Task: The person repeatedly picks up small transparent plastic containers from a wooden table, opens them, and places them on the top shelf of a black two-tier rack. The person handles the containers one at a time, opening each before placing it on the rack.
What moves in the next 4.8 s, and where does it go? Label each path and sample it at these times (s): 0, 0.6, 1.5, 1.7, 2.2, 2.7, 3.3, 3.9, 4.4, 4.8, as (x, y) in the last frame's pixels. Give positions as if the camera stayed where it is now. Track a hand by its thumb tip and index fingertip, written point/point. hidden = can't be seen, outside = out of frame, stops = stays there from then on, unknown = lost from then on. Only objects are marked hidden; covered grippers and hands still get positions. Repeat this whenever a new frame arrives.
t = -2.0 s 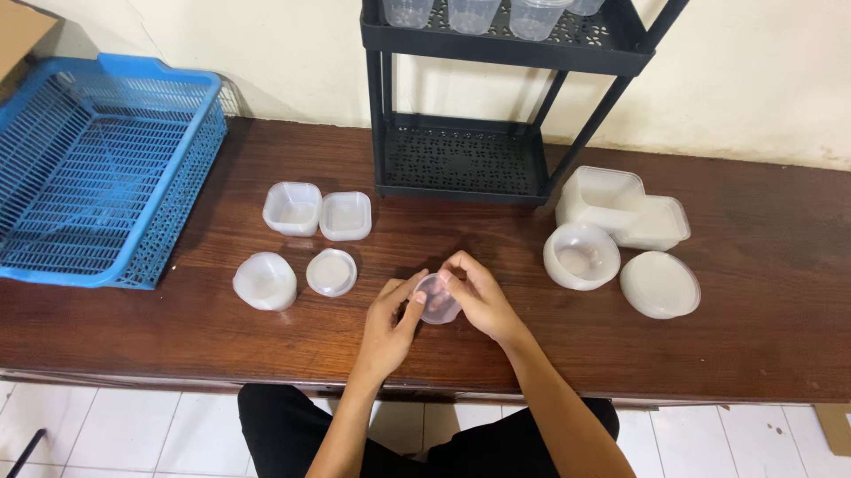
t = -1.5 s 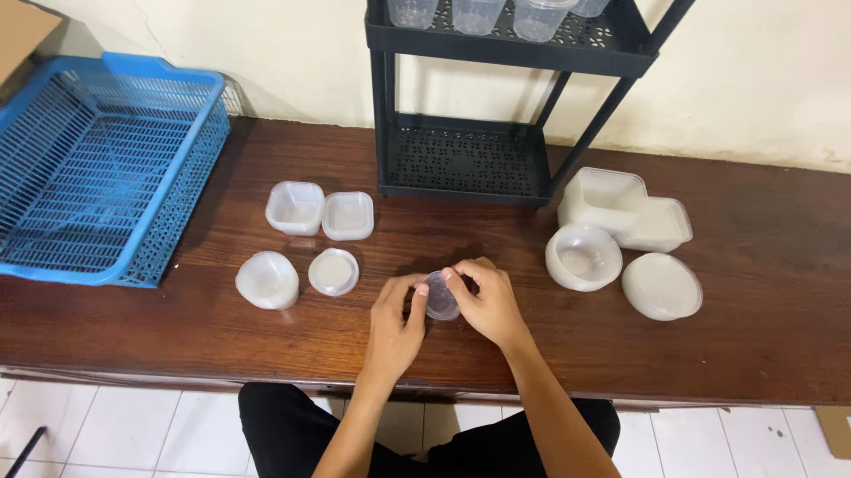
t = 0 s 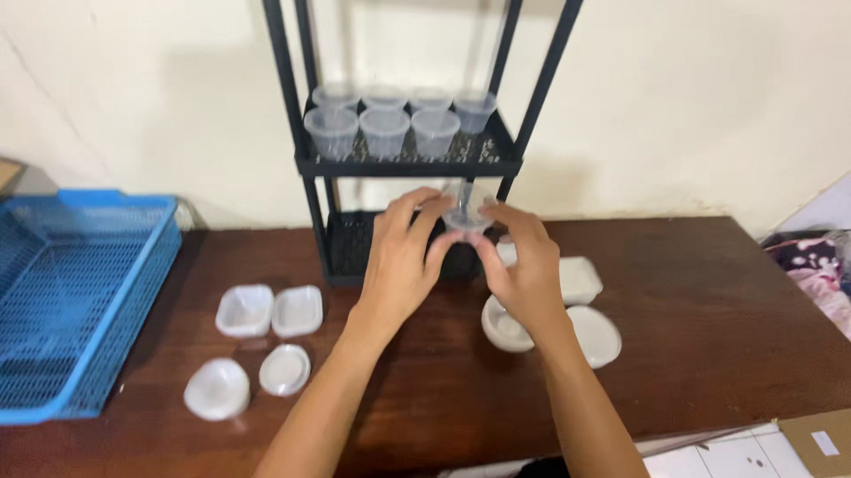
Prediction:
small clear round cup with lid: (467, 212) (497, 140) (485, 141) (484, 144) (489, 122) stops
small clear round cup: (217, 386) (217, 386) (217, 386) (217, 386) (217, 386) (217, 386) (198, 375) (191, 376) (245, 352) (356, 346)
small clear round lid: (285, 369) (285, 369) (285, 369) (285, 369) (285, 369) (285, 369) (265, 358) (265, 357) (302, 331) (407, 320)
left hand: (455, 235)/(449, 200) (481, 135)/(489, 118) (464, 146)/(467, 129) (458, 161)/(467, 143) (411, 322)/(415, 297) (297, 392)/(284, 366) (256, 370)/(187, 353) (248, 372)/(180, 351) (300, 357)/(234, 325) (388, 358)/(341, 318)
right hand: (472, 236)/(487, 209) (507, 146)/(504, 135) (492, 155)/(489, 139) (479, 163)/(480, 150) (419, 319)/(418, 302) (309, 387)/(303, 364) (282, 377)/(277, 359) (281, 378)/(274, 360) (330, 337)/(323, 322) (435, 305)/(418, 307)

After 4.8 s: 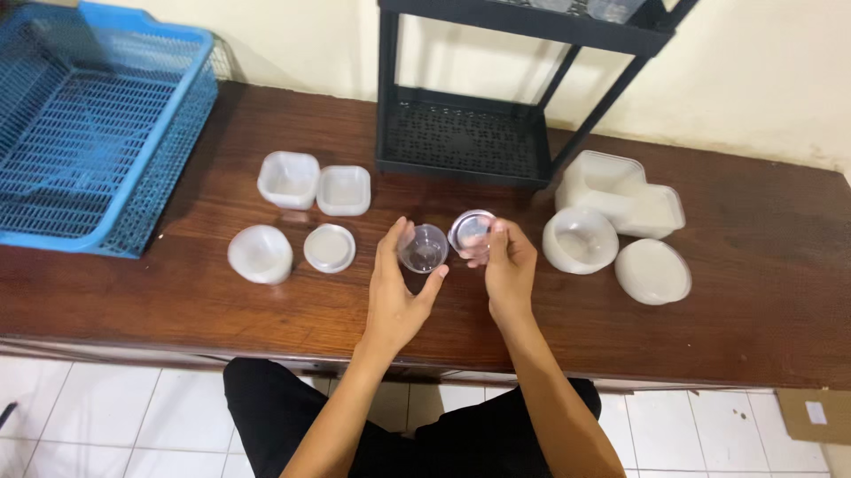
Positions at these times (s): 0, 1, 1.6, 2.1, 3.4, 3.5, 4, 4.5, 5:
small clear round cup: (423, 248) (442, 268) (444, 271) (441, 272) (433, 269) (434, 270) (435, 274) stops
small clear round lid: (472, 232) (442, 265) (444, 268) (441, 270) (434, 266) (435, 267) (436, 268) (433, 272) (432, 276)
left hand: (445, 269)/(401, 218) (433, 272)/(430, 238) (423, 270)/(435, 246) (434, 274)/(434, 248) (423, 277)/(418, 248) (423, 278)/(417, 250) (411, 268)/(417, 255) (415, 270)/(414, 260) (428, 288)/(416, 259)
right hand: (500, 223)/(478, 223) (447, 247)/(447, 255) (457, 248)/(451, 242) (453, 260)/(442, 254) (452, 262)/(445, 259) (453, 263)/(446, 251) (449, 265)/(437, 250) (437, 273)/(440, 259) (434, 284)/(432, 254)

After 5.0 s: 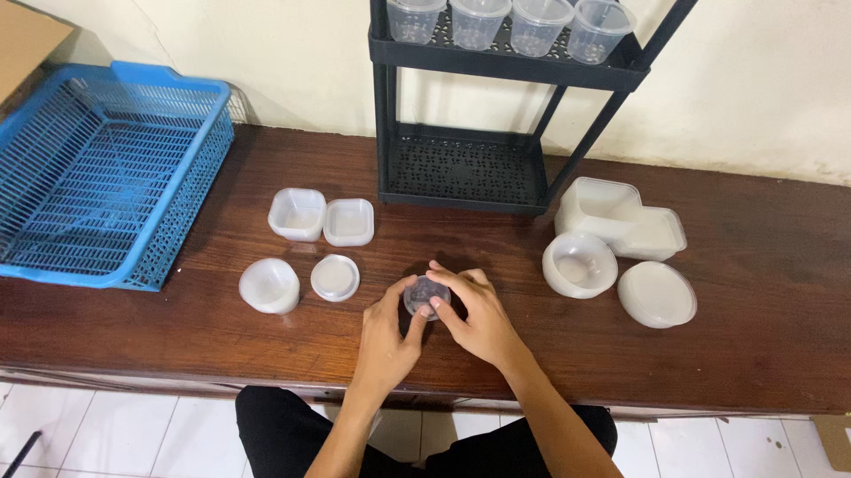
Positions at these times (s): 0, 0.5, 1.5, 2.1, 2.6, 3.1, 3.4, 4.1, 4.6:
small clear round cup: (427, 297) (427, 298) (425, 297) (424, 297) (423, 303) (426, 299) (433, 299) (442, 295) (519, 151)
small clear round lid: (427, 295) (427, 296) (425, 294) (424, 294) (423, 299) (426, 295) (433, 296) (442, 292) (520, 139)
left hand: (425, 307)/(415, 279) (415, 305)/(411, 277) (422, 309)/(407, 275) (414, 306)/(405, 275) (424, 330)/(411, 294) (424, 326)/(417, 289) (421, 322)/(403, 284) (435, 319)/(419, 278) (498, 185)/(480, 121)
right hand: (433, 303)/(430, 274) (443, 295)/(433, 279) (435, 315)/(429, 278) (440, 301)/(435, 275) (434, 323)/(431, 298) (434, 323)/(436, 293) (436, 325)/(447, 297) (440, 322)/(455, 280) (514, 190)/(541, 129)

